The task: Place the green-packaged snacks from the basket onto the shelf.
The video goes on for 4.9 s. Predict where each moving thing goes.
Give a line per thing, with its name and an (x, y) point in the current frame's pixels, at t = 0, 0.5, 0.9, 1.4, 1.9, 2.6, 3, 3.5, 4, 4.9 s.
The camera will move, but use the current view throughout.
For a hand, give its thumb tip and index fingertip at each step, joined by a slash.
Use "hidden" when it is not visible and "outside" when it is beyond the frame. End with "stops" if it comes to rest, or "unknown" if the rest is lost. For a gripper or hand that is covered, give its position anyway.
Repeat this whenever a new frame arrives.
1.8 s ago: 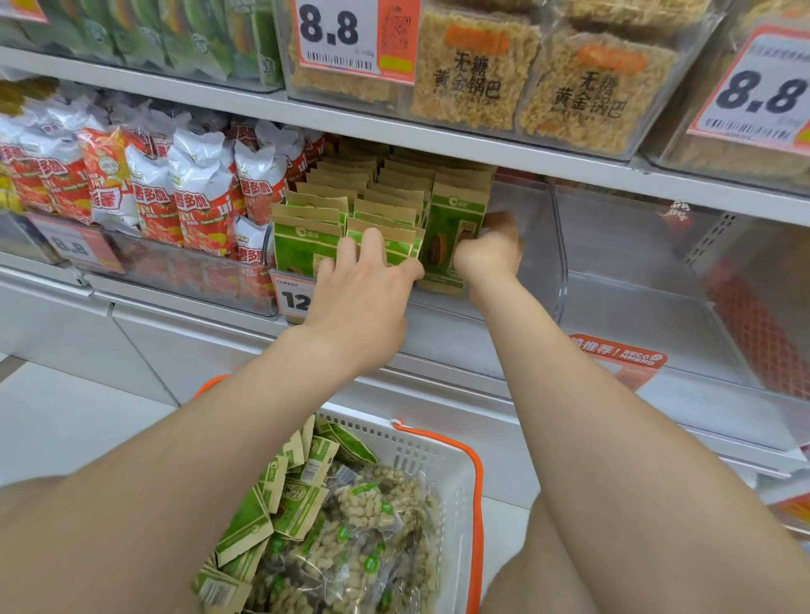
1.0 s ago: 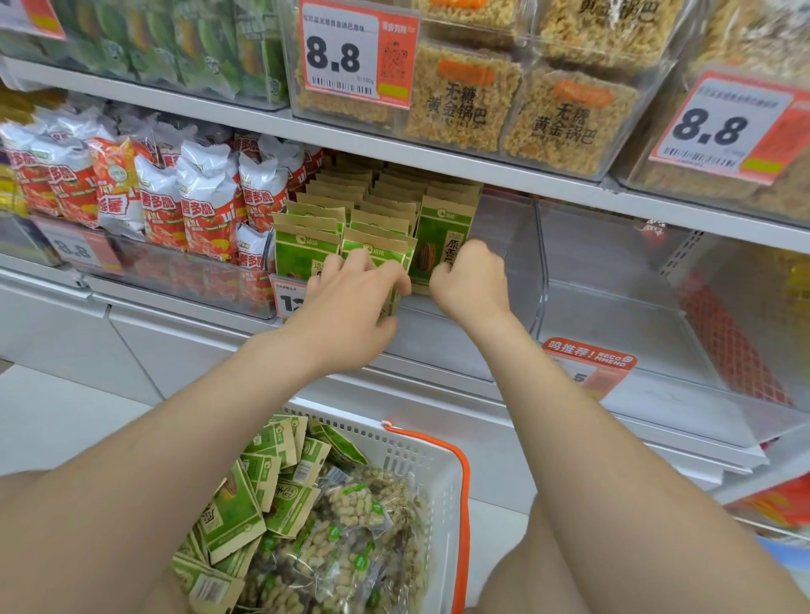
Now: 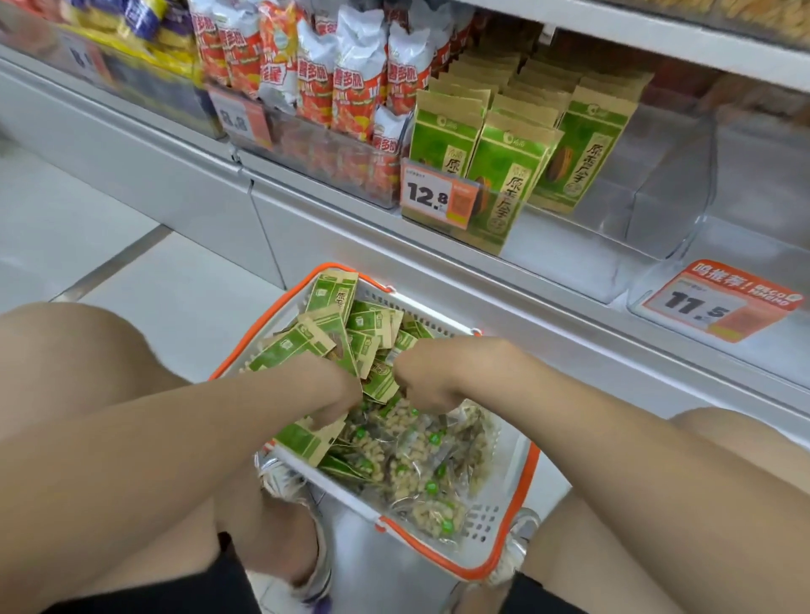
green sunflower seed packet: (304, 434) (329, 426) (443, 322) (476, 250) (506, 232) (648, 129) (581, 169) (573, 167) (578, 158) (578, 158)
left hand: (317, 422)/(340, 405) (362, 406)/(355, 400) (436, 274)/(431, 284) (428, 234)/(440, 244) (482, 178)/(494, 209) (518, 207)/(562, 174) (516, 233)/(547, 187) (512, 228)/(543, 172) (513, 230)/(519, 200) (373, 489)/(355, 460)
right hand: (424, 379)/(430, 391) (434, 369)/(436, 379) (466, 316)/(483, 324) (467, 262)/(481, 265) (532, 177)/(536, 226) (636, 135)/(682, 97) (592, 165)/(605, 148) (598, 162)/(613, 161) (592, 170)/(583, 162) (432, 367)/(441, 374)

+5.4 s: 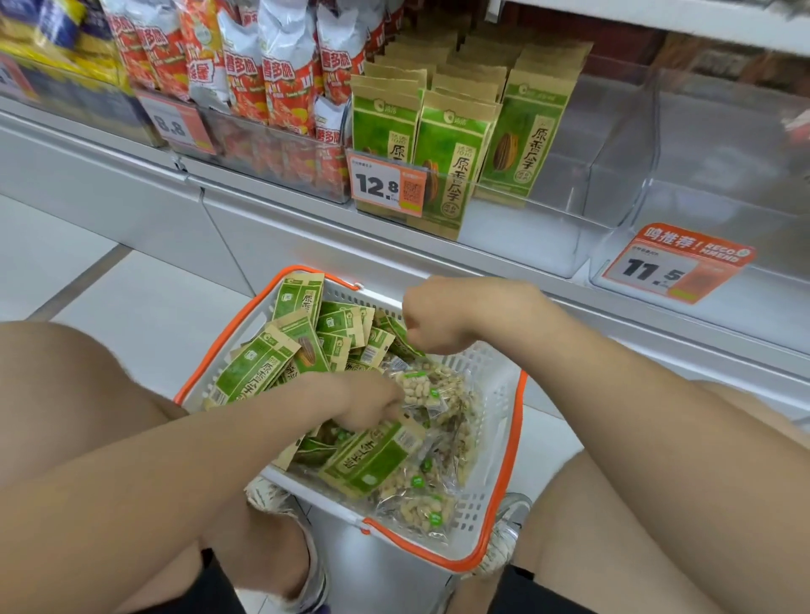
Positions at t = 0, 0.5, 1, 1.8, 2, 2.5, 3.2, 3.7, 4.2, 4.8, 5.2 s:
green sunflower seed packet: (372, 456) (454, 292) (496, 162) (504, 139) (501, 130) (569, 100) (521, 146) (518, 138) stops
left hand: (380, 410)/(380, 420) (406, 227)/(415, 248) (437, 110)/(454, 143) (497, 95)/(497, 106) (467, 67)/(485, 96) (475, 162)/(492, 141) (461, 186)/(495, 153) (438, 199)/(449, 202) (351, 281)/(360, 272) (275, 353)/(310, 343) (273, 378)/(300, 366)
right hand: (420, 325)/(438, 336) (451, 241)/(454, 230) (508, 170)/(494, 144) (539, 92)/(533, 112) (533, 77)/(533, 94) (608, 90)/(610, 75) (535, 137)/(550, 139) (547, 137)/(546, 118) (410, 245)/(406, 250) (359, 309)/(355, 313) (349, 308)/(347, 311)

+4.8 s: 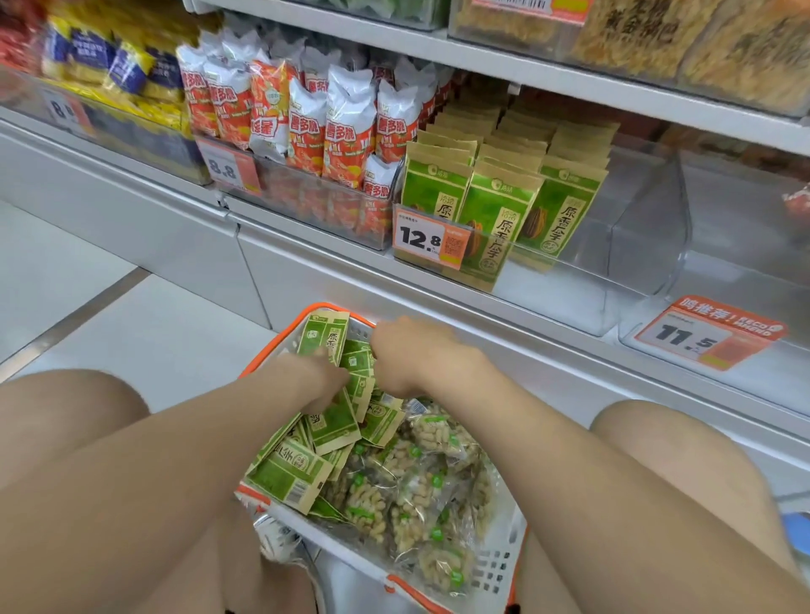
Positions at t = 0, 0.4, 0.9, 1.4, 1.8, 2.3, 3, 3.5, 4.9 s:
green sunflower seed packet: hidden hidden (350, 390) (424, 347) (490, 297) (607, 170) (556, 208) stops
left hand: (305, 394)/(337, 384) (300, 420)/(325, 407) (332, 416)/(334, 407) (429, 286)/(428, 273) (510, 227)/(518, 240) (512, 211)/(527, 198) (495, 267)/(532, 215) (505, 265)/(519, 229) (338, 409)/(354, 392)
right hand: (399, 358)/(398, 363) (389, 356)/(389, 360) (396, 363)/(389, 356) (448, 306)/(473, 307) (517, 235)/(531, 254) (644, 148)/(655, 186) (570, 208)/(579, 201) (564, 232)/(594, 229) (398, 385)/(393, 383)

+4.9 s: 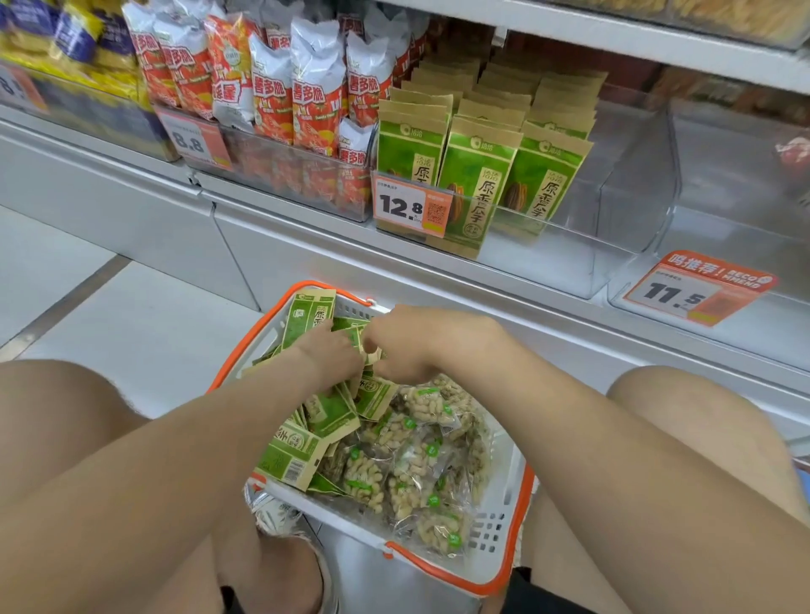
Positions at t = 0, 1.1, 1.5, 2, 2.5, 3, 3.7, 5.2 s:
green sunflower seed packet: (329, 399) (498, 246) (579, 143) (537, 191) (528, 214) (537, 187) (546, 190) (546, 190)
left hand: (329, 385)/(344, 368) (487, 159)/(507, 190) (487, 229)/(500, 196) (475, 237)/(500, 190) (477, 236)/(499, 189) (475, 237)/(500, 190) (418, 291)/(420, 293) (368, 241)/(388, 233)
right hand: (385, 358)/(381, 356) (520, 202)/(525, 226) (616, 122)/(618, 150) (559, 181)/(571, 165) (537, 206)/(553, 192) (553, 174)/(574, 159) (453, 273)/(458, 268) (485, 351)/(434, 252)

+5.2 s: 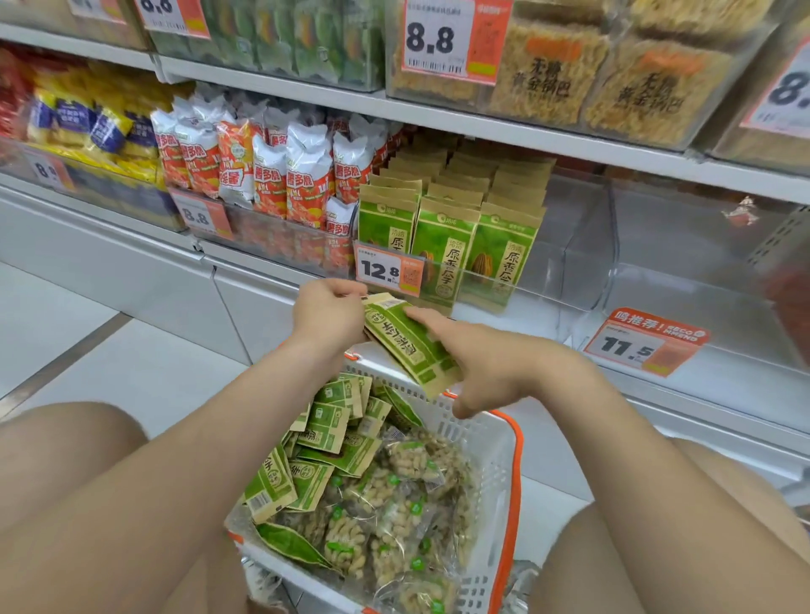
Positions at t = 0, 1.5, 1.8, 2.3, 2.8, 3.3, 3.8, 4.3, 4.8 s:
green sunflower seed packet: (408, 342) (499, 272) (497, 268) (503, 260) stops
green sunflower seed packet: (292, 544) (292, 544) (292, 544) (292, 544) (292, 544) (349, 495) (407, 444) (436, 332) (468, 309)
left hand: (349, 302)/(367, 294) (437, 294)/(449, 258) (439, 298)/(449, 258) (418, 323)/(430, 323) (324, 474)/(336, 483) (337, 545)/(336, 548) (407, 373)/(406, 388) (392, 317)/(402, 311) (450, 257)/(461, 277)
right hand: (454, 402)/(406, 311) (526, 252)/(526, 242) (525, 249)/(524, 263) (465, 317)/(457, 313) (396, 444)/(390, 436) (392, 448)/(384, 442) (438, 362)/(429, 354) (413, 366)/(412, 318) (486, 266)/(483, 282)

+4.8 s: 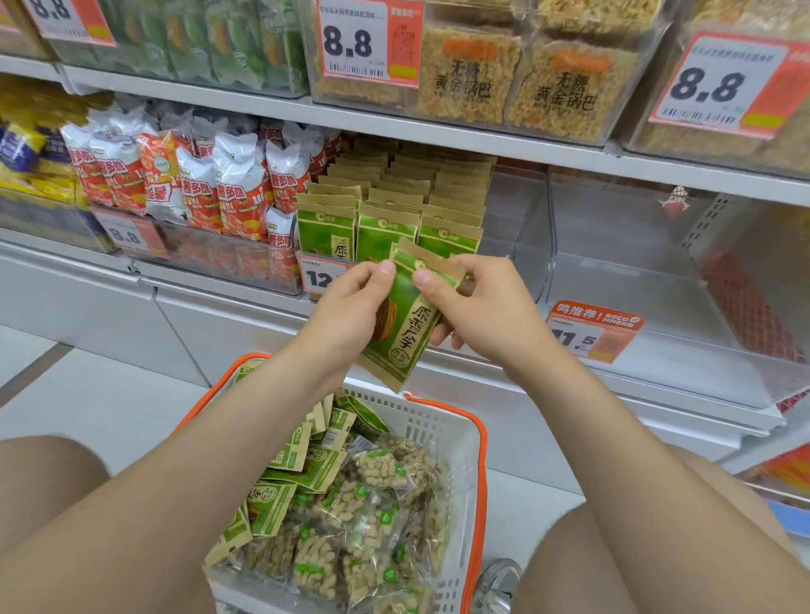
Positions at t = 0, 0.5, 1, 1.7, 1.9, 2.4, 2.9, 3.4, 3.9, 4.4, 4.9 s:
green sunflower seed packet: (408, 315) (462, 231) (445, 257) (439, 273) (441, 266) stops
green sunflower seed packet: hidden hidden hidden hidden hidden hidden (297, 445) (371, 408) (419, 348) (473, 288) (494, 308)
left hand: (389, 264)/(404, 283) (396, 294)/(406, 261) (390, 312)/(404, 261) (393, 320)/(402, 262) (385, 308)/(398, 278) (318, 440)/(323, 434) (294, 440)/(306, 438) (372, 342)/(371, 346) (388, 320)/(391, 322) (410, 247)/(431, 261) (476, 272)/(487, 278)
right hand: (423, 270)/(424, 286) (493, 201)/(481, 198) (457, 222)/(453, 225) (445, 270)/(460, 264) (452, 289)/(475, 235) (386, 430)/(392, 435) (363, 424)/(372, 427) (431, 360)/(423, 367) (402, 408)/(417, 329) (474, 279)/(469, 243) (496, 272)/(511, 268)

